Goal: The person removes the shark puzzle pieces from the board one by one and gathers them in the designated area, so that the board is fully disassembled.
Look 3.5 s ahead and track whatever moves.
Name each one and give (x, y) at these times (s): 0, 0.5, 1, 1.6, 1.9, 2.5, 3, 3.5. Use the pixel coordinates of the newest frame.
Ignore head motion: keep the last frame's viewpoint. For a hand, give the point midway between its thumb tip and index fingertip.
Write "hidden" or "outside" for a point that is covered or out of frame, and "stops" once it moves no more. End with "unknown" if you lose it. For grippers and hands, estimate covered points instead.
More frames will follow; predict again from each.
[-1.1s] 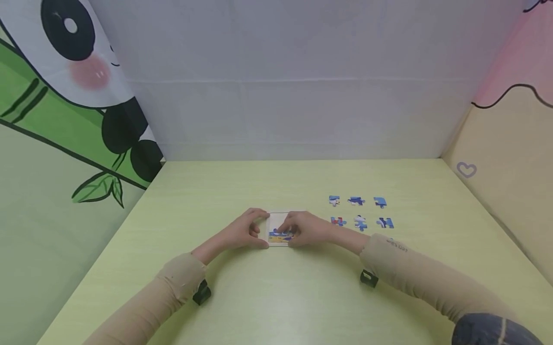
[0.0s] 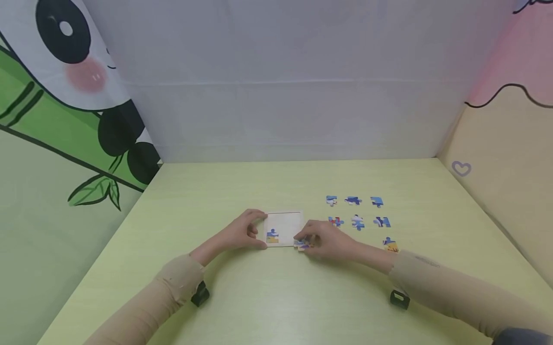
blue and yellow edge puzzle piece: (302, 244) (326, 250) (345, 248) (358, 246) stops
right hand: (291, 245) (317, 250) (334, 249) (349, 246) (353, 246) stops

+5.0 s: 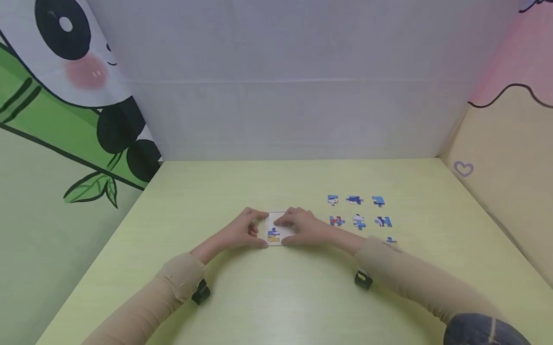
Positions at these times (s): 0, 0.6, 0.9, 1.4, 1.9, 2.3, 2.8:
blue and orange corner puzzle piece: (274, 236) (274, 236) (274, 237) (279, 237) (300, 242) (317, 246) (332, 245)
right hand: (271, 232) (268, 235) (267, 236) (272, 234) (293, 241) (310, 244) (324, 243)

